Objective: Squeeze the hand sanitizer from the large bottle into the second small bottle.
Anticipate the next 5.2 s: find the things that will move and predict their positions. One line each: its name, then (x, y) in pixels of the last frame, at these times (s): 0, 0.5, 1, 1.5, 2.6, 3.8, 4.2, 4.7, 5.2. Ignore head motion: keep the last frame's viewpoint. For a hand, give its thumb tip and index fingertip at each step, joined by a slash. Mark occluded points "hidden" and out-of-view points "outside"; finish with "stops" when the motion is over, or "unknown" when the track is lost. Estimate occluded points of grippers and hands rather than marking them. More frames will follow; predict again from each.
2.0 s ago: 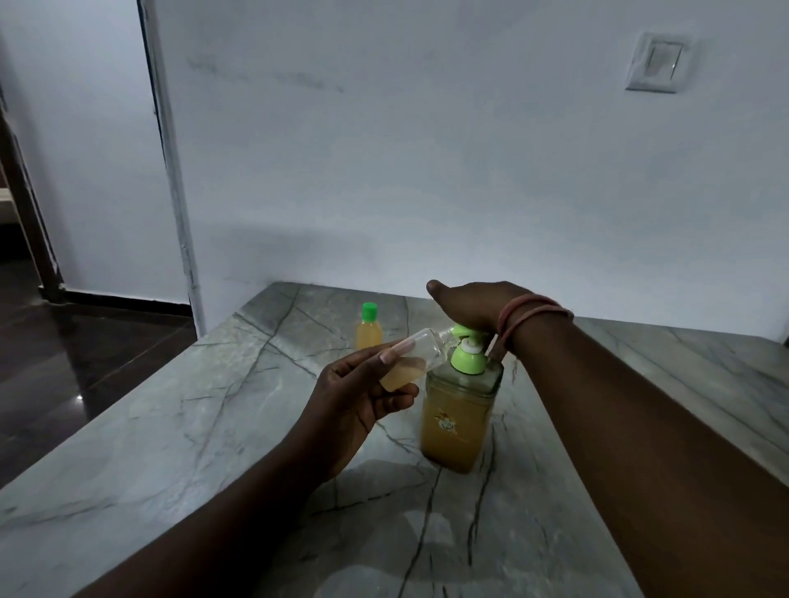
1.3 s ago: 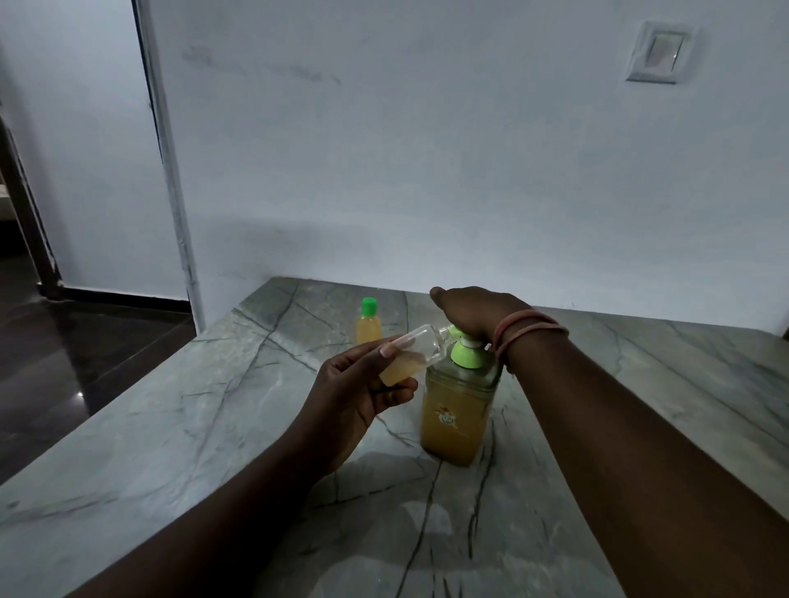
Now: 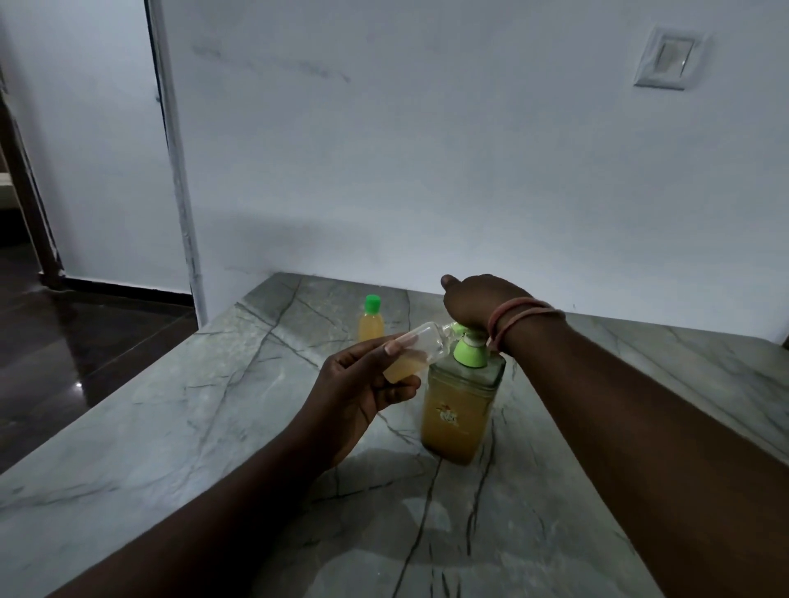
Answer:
right hand: (457, 280)/(459, 283) (459, 275)/(465, 288) (448, 271)/(463, 293) (448, 271)/(463, 292) (459, 276)/(463, 291) (447, 270)/(465, 290) (449, 275)/(464, 298) (444, 269)/(465, 295) (442, 270)/(467, 292)

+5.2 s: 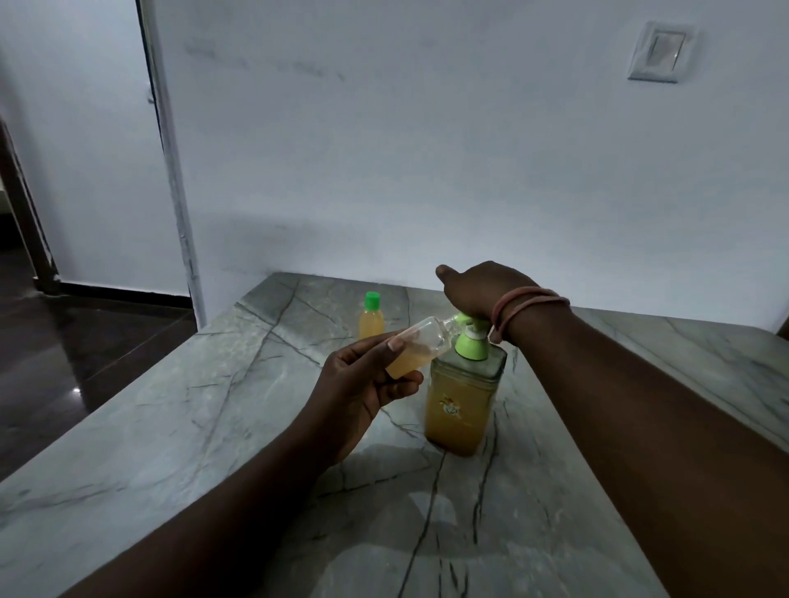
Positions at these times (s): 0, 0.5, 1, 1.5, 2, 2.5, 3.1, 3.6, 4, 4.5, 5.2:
right hand: (442, 265)/(466, 287) (442, 266)/(464, 286) (446, 266)/(465, 287) (451, 273)/(462, 296) (447, 270)/(462, 291) (445, 273)/(458, 300) (450, 273)/(462, 294) (449, 273)/(462, 292) (448, 268)/(460, 296) (443, 265)/(460, 305) (442, 263)/(463, 288)

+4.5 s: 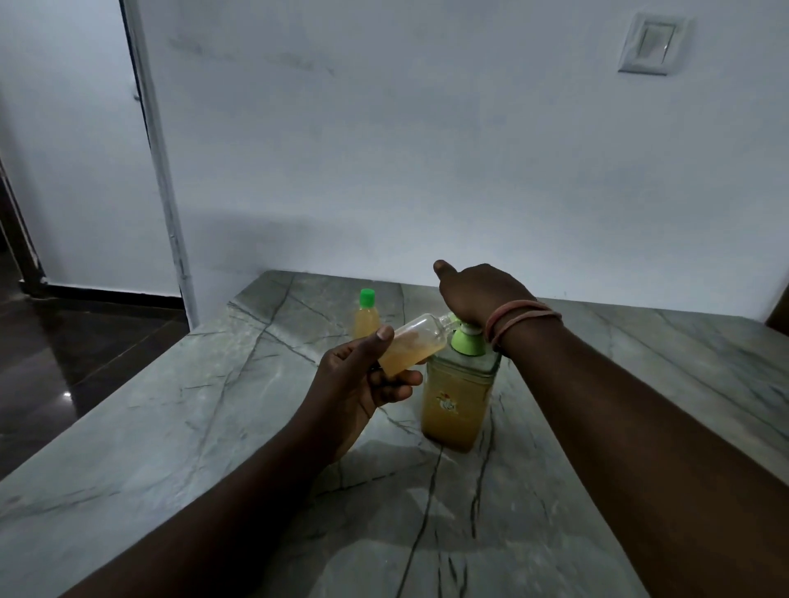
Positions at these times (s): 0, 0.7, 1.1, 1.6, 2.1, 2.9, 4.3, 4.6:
right hand: (436, 261)/(454, 300) (436, 259)/(457, 283) stops

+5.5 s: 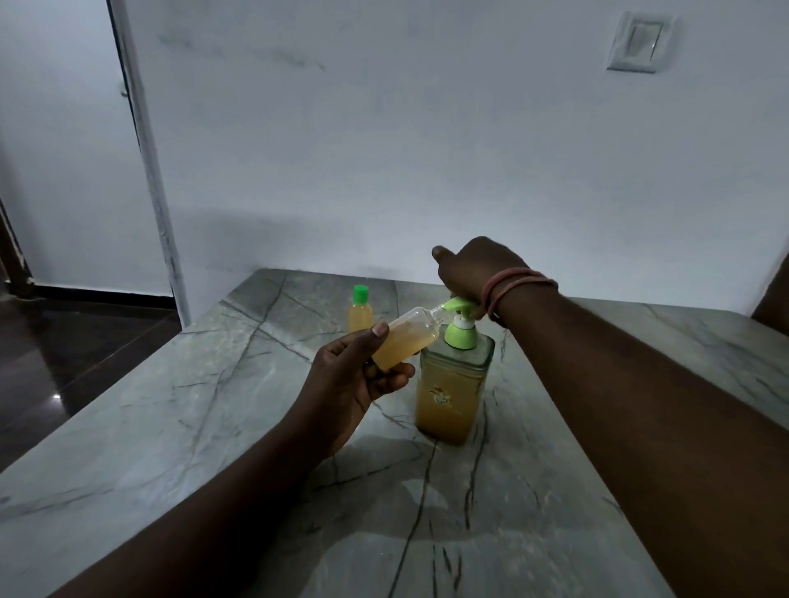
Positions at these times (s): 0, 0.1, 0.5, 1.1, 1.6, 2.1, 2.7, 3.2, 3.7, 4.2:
left hand: (380, 329)/(398, 328) (381, 330)/(402, 329) (381, 332)/(400, 330) (380, 328)/(398, 328) (385, 334)/(407, 336) (404, 342)/(409, 320) (390, 345)/(406, 317) stops
right hand: (432, 246)/(451, 279) (435, 256)/(453, 282) (432, 255)/(456, 275) (433, 243)/(454, 275) (433, 273)/(458, 286) (441, 281)/(459, 291) (438, 285)/(453, 291) (439, 287)/(460, 294) (427, 267)/(445, 285) (428, 263)/(452, 287)

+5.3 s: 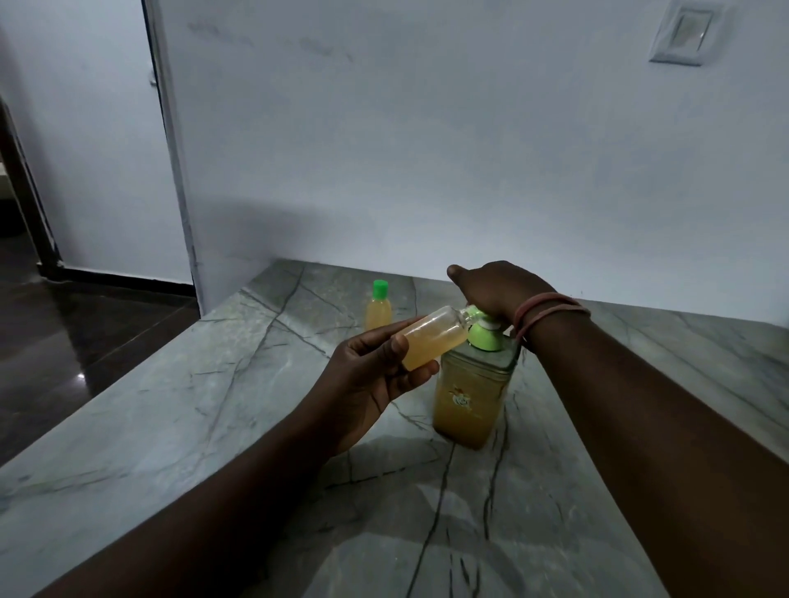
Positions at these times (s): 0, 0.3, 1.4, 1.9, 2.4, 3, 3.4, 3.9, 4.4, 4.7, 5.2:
right hand: (455, 264)/(472, 302) (450, 258)/(469, 280) (453, 249)/(475, 273) (457, 255)/(473, 272) (460, 255)/(473, 274) (456, 256)/(470, 277) (454, 254)/(470, 276) (448, 256)/(471, 276) (448, 253)/(469, 290) (453, 258)/(472, 284) (456, 259)/(474, 276)

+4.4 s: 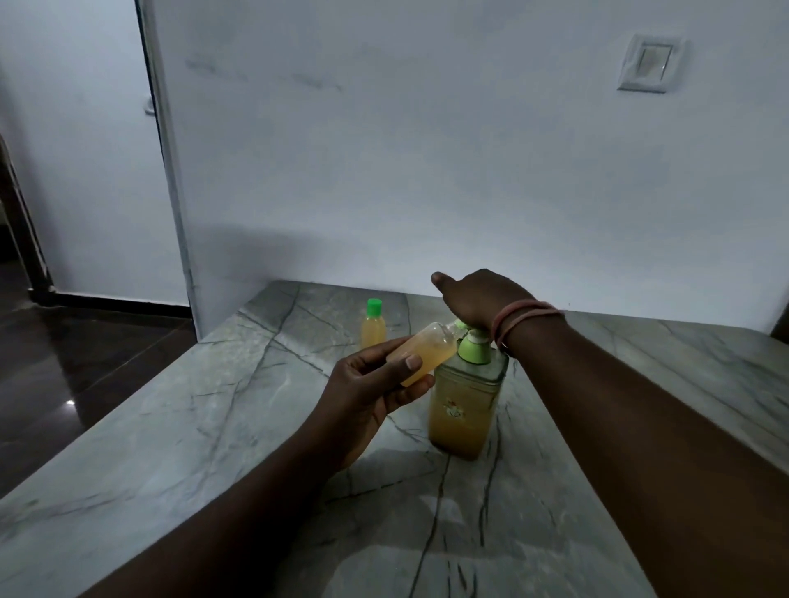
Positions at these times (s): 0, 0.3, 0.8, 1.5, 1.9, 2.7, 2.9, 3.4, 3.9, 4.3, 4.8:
right hand: (437, 272)/(458, 306) (442, 277)/(461, 301) (445, 278)/(462, 293) (440, 281)/(463, 293) (445, 280)/(462, 299) (442, 280)/(460, 293) (445, 283)/(458, 297) (445, 276)/(459, 298) (442, 278)/(457, 298) (442, 287)/(455, 302) (446, 295)/(454, 309)

